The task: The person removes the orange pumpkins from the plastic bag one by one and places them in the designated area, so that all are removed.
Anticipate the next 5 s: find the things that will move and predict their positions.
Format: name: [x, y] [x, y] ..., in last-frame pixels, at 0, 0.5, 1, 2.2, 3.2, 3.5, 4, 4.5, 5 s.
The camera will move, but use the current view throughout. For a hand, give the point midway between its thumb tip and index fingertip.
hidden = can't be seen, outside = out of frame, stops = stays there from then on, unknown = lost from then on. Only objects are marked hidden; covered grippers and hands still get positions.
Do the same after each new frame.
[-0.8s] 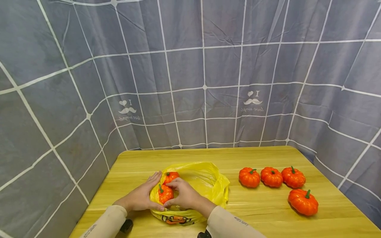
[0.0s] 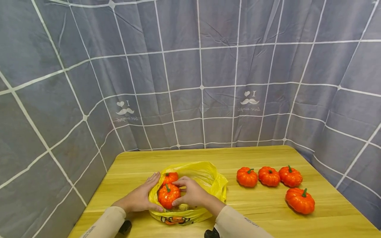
orange pumpkin with long green stem: [169, 196] [176, 186] [189, 179] [223, 178] [254, 191] [262, 194] [269, 196] [272, 196] [272, 197]
right hand: [169, 194] [176, 186] [189, 178] [225, 177] [258, 191] [266, 195] [272, 198] [275, 197] [274, 192]

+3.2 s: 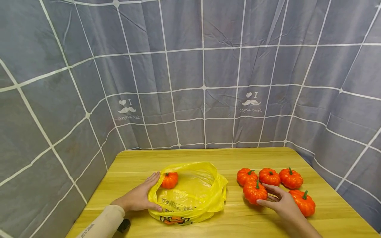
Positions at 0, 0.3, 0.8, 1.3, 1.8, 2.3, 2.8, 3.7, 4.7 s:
orange pumpkin with long green stem: [255, 192] [263, 195] [269, 198] stops
right hand: [258, 192] [266, 196] [272, 199] [275, 199] [274, 194] [268, 186] [256, 178] [227, 175] [199, 177]

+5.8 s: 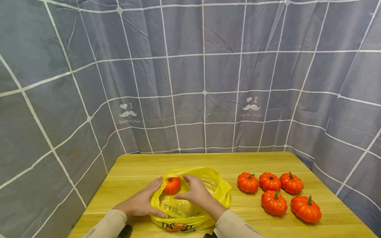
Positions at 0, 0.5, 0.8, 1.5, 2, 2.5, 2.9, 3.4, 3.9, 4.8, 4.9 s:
orange pumpkin with short stem: [172, 185] [172, 185] [172, 185] [173, 187] [174, 190] [177, 189] [185, 185] [200, 181] [221, 184] [245, 196] [245, 196]
right hand: [176, 188] [171, 189] [170, 189] [174, 189] [174, 192] [178, 190] [185, 185] [201, 183] [221, 185] [245, 199] [246, 200]

